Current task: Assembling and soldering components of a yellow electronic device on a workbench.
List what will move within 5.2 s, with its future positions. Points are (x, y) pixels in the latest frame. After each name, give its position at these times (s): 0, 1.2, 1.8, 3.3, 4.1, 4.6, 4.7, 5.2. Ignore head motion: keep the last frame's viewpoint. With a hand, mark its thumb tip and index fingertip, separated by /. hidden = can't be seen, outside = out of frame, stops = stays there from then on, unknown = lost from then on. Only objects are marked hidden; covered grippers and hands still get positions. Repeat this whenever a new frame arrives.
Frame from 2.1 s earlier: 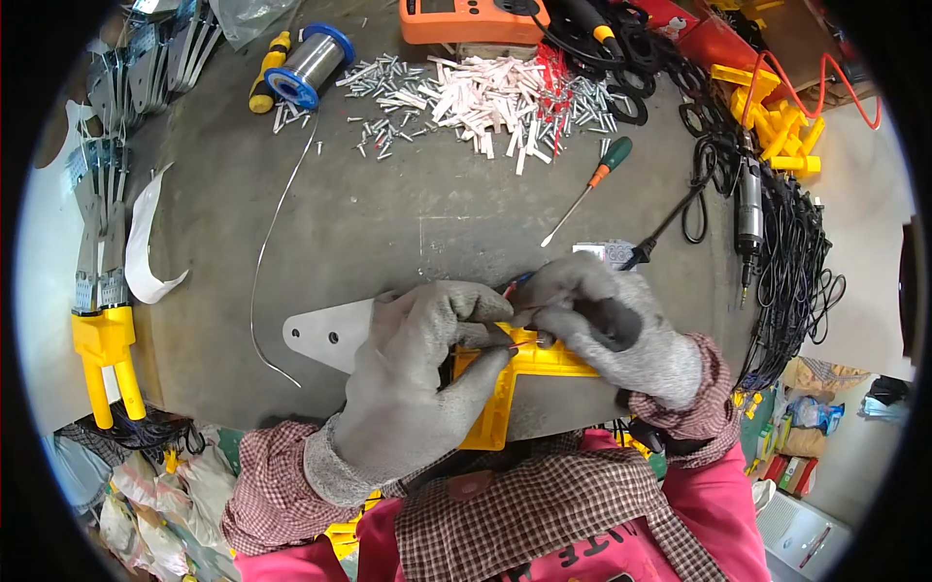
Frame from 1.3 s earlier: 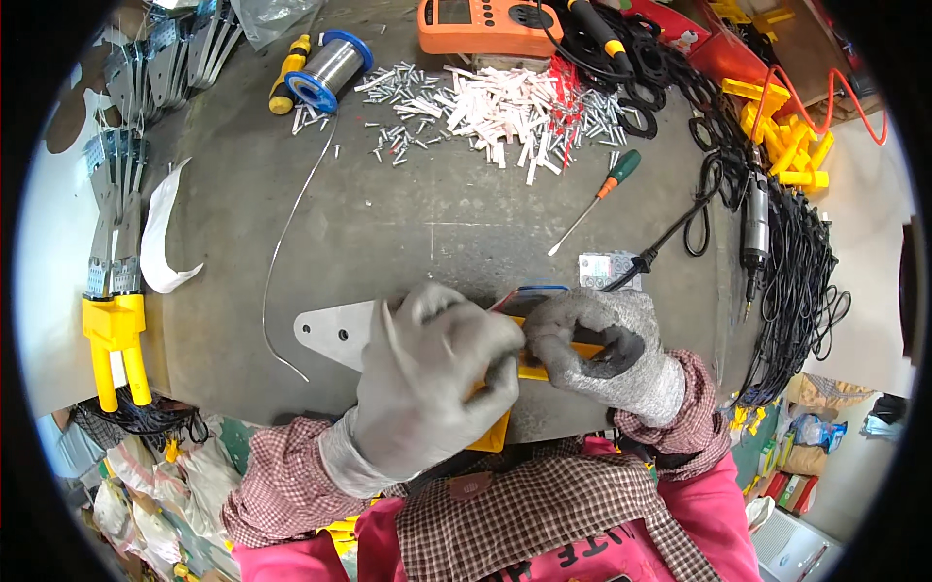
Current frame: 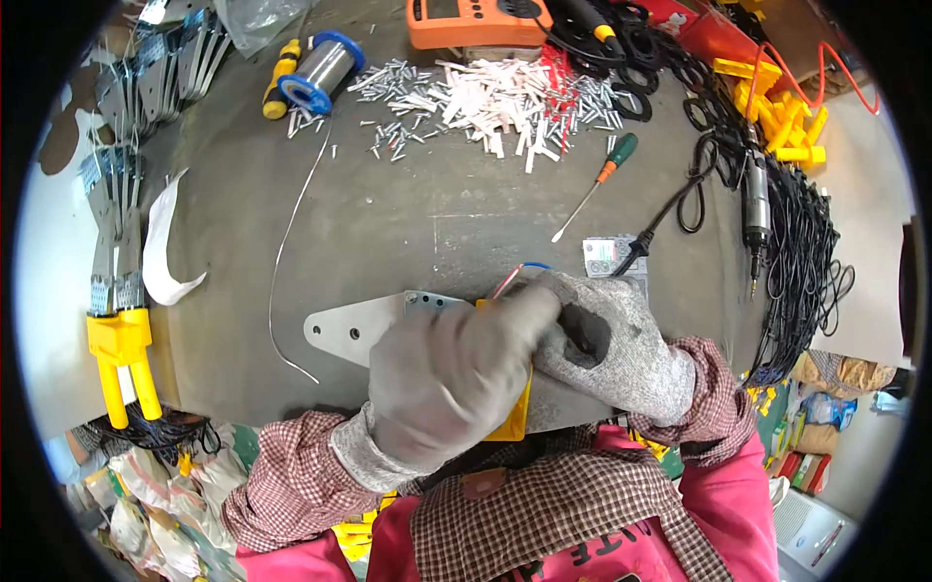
yellow device body with metal heating plate and cord: (513, 381) (520, 363) (518, 355) (518, 355) (518, 355) (518, 355) (518, 355) (545, 351)
black and yellow soldering iron: (594, 23) (594, 23) (581, 13) (626, 158) (641, 185) (628, 183) (637, 182) (737, 116)
strand of solder wire: (280, 255) (280, 255) (287, 229) (389, 196) (409, 242) (402, 249) (387, 248) (310, 246)
left hand: (495, 339)/(534, 301) (509, 326)/(532, 296) (285, 382)/(304, 366) (500, 297)/(552, 263) (507, 358)/(556, 315) (499, 361)/(544, 321) (403, 349)/(428, 327) (511, 370)/(519, 356)
right hand: (536, 347)/(513, 284) (552, 328)/(523, 299) (569, 37)/outside (644, 116)/(620, 127) (653, 128)/(623, 152) (640, 130)/(611, 155) (648, 130)/(617, 155) (744, 110)/(725, 93)

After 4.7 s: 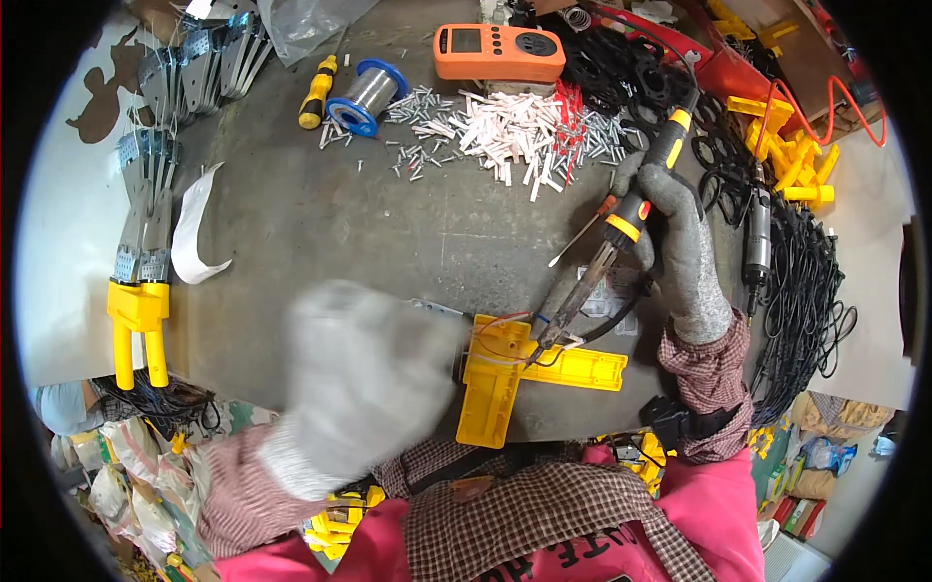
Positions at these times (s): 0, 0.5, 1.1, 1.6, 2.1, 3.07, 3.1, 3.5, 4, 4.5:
yellow device body with metal heating plate and cord: (495, 364) (530, 365) (508, 355) (535, 339) (529, 340) (471, 309) (470, 304) (495, 296) (494, 298) (514, 334)
black and yellow soldering iron: (631, 215) (736, 152) (590, 30) (591, 42) stops
green and orange screwdriver: (603, 210) (603, 210) (603, 210) (603, 210) (603, 210) (594, 193) (607, 197) (683, 226) (573, 302) (592, 181)
strand of solder wire: (398, 256) (330, 239) stops
left hand: (401, 348)/(425, 330) (498, 379)/(506, 367) (564, 361)/(587, 315) (529, 351)/(536, 322) (498, 361)/(526, 345) (465, 364)/(478, 325) (466, 363)/(478, 324) (504, 376)/(502, 318) (512, 374)/(505, 316) (586, 278)/(600, 181)
right hand: (644, 166)/(616, 189) (741, 147)/(724, 130) (622, 57)/(614, 13) (594, 335)/(580, 308) (575, 291)/(579, 293) (633, 212)/(629, 183) (642, 213)/(641, 185) (643, 235)/(658, 232) (526, 290)/(557, 284) (556, 197)/(554, 193)

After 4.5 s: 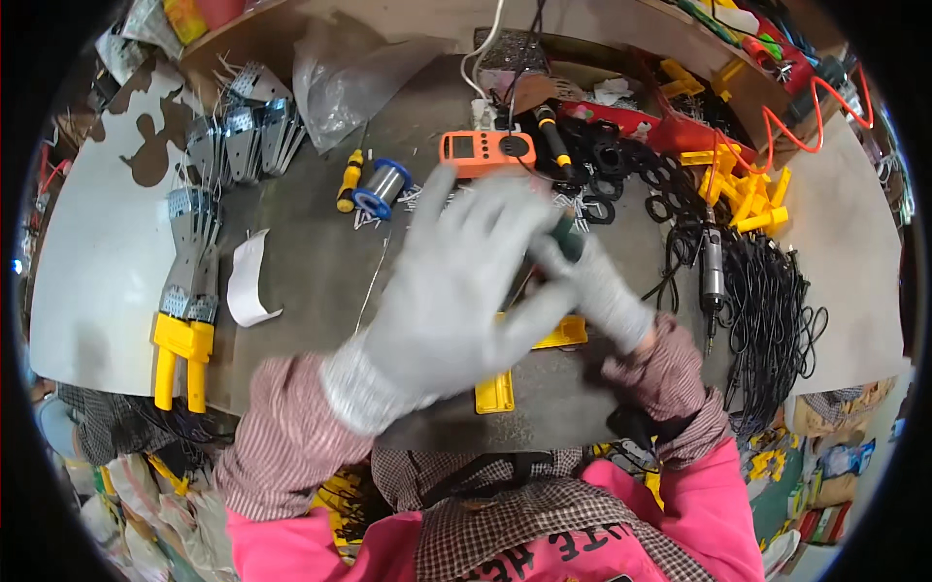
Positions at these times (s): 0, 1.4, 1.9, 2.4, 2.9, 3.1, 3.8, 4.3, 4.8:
yellow device body with metal heating plate and cord: (495, 356) (486, 351) (477, 351) (459, 342) (470, 353) (483, 345) (480, 341) (458, 293) (479, 350)
yellow plastic housing cover: hidden hidden hidden hidden (711, 169) (709, 195) (657, 338) (595, 283) (677, 332)
green and orange screwdriver: (553, 247) (621, 235) stops
left hand: (541, 316)/(542, 251) (475, 369)/(485, 329) (493, 423)/(494, 382) (491, 431)/(479, 371) (498, 436)/(489, 382) (506, 431)/(496, 374) (503, 420)/(495, 371) (479, 382)/(491, 338) (497, 430)/(491, 378)
right hand: (525, 264)/(525, 261) (529, 364)/(509, 336) (522, 367)/(494, 342) (562, 271)/(541, 253) (700, 169)/(703, 154) (727, 207)/(739, 194) (603, 314)/(602, 298) (598, 266)/(567, 269) (621, 307)/(619, 294)

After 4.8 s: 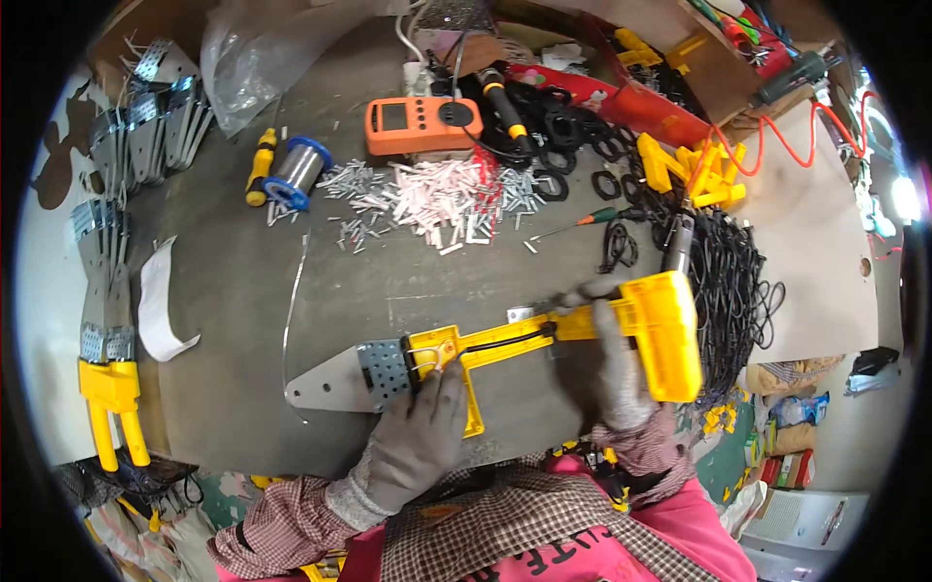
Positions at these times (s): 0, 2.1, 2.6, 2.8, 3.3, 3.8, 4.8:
yellow device body with metal heating plate and cord: (437, 356) (406, 363) (395, 368) (411, 373) stops
yellow plastic housing cover: (655, 327) (457, 366) (441, 381) (454, 376) stops
blue spool of solder wire: (297, 173) (297, 173) (297, 173) (300, 179) (299, 108) (310, 138) (316, 131)
strand of solder wire: (290, 313) (290, 313) (290, 313) (296, 277) (317, 195) (337, 227) (387, 300)
left hand: (461, 435)/(450, 381) (429, 432)/(440, 416) (398, 415)/(405, 379) (312, 251)/(294, 213) (348, 248)/(304, 180) (402, 229)/(406, 182) (371, 247)/(386, 208)
right hand: (598, 304)/(593, 288) (505, 431)/(506, 412) (437, 371)/(452, 338) (307, 204)/(313, 157) (289, 116)/(316, 112) (300, 141)/(325, 113) (421, 229)/(413, 212)

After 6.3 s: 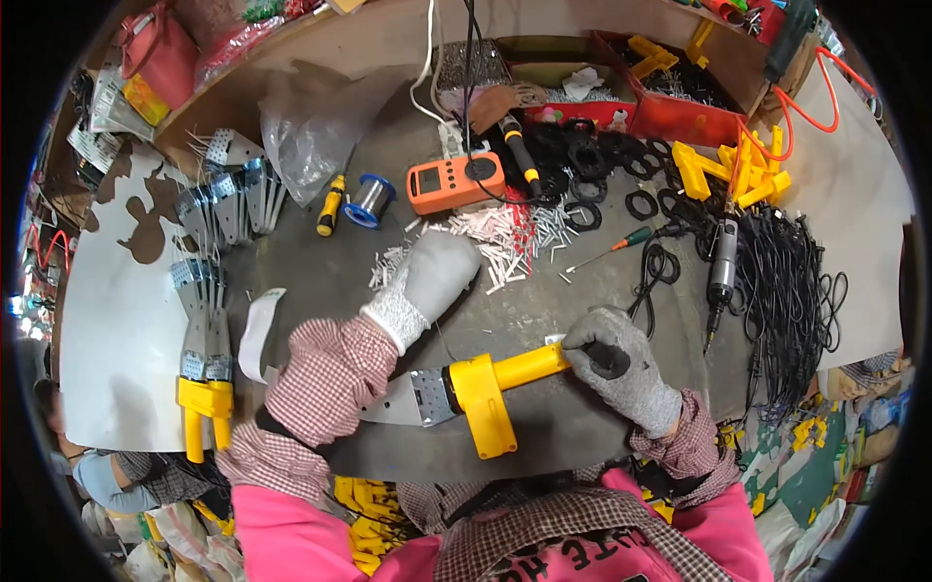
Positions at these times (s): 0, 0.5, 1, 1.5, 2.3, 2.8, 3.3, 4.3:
yellow device body with metal heating plate and cord: (454, 390) (473, 397) (451, 383) (460, 385) (453, 392) (453, 393) (465, 385) (456, 384)
yellow plastic housing cover: (488, 393) (494, 415) (497, 423) (491, 392) (487, 393) (486, 397) (507, 403) (500, 400)
silver pneumatic screwdriver: (722, 262) (722, 262) (722, 262) (722, 262) (722, 262) (722, 262) (723, 271) (637, 351)
left hand: (458, 269)/(455, 260) (556, 339)/(557, 332) (539, 369)/(548, 349) (458, 268)/(459, 259) (469, 353)/(478, 344) (461, 383)/(473, 340) (545, 388)/(555, 338) (558, 380)/(560, 347)
right hand: (571, 357)/(575, 345) (568, 383)/(562, 368) (569, 378)/(565, 362) (567, 373)/(554, 348) (556, 340)/(544, 332) (560, 342)/(543, 329) (692, 282)/(704, 252) (668, 410)/(651, 315)

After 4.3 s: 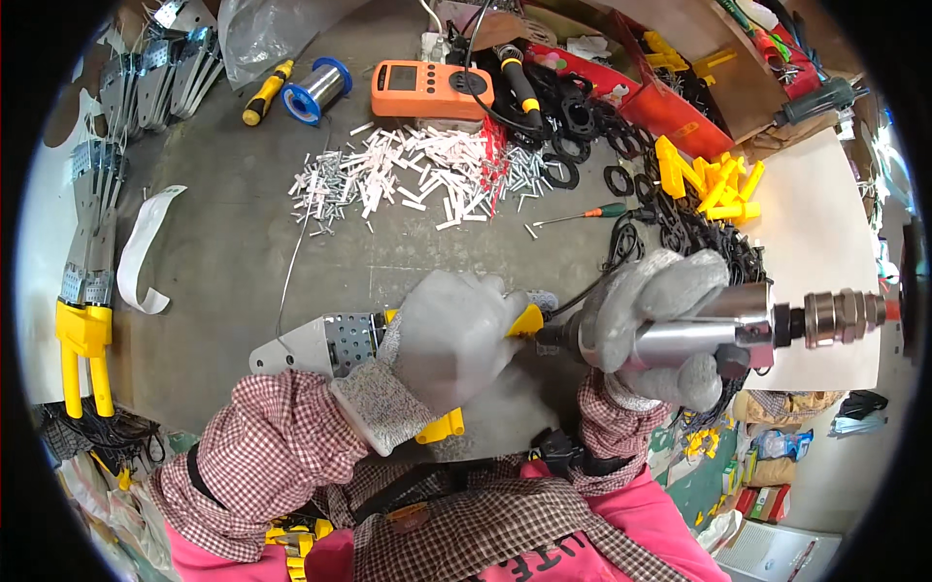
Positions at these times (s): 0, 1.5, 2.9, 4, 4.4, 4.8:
yellow device body with metal heating plate and cord: (393, 338) (433, 318) (431, 322) (422, 356) (408, 363) (430, 417)
yellow plastic housing cover: (444, 364) (492, 352) (483, 350) (443, 372) (439, 378) (451, 428)
silver pneumatic screwdriver: (692, 329) (517, 564) (560, 488) (541, 304) (643, 286) (664, 296)
left hand: (507, 347)/(515, 309) (525, 327)/(509, 316) (523, 338)/(499, 321) (434, 368)/(434, 307) (423, 384)/(417, 328) (501, 384)/(485, 351)
right hand: (703, 401)/(704, 290) outside/(466, 522) (548, 573)/(489, 493) (464, 371)/(399, 240) (663, 265)/(641, 257) (658, 236)/(657, 211)

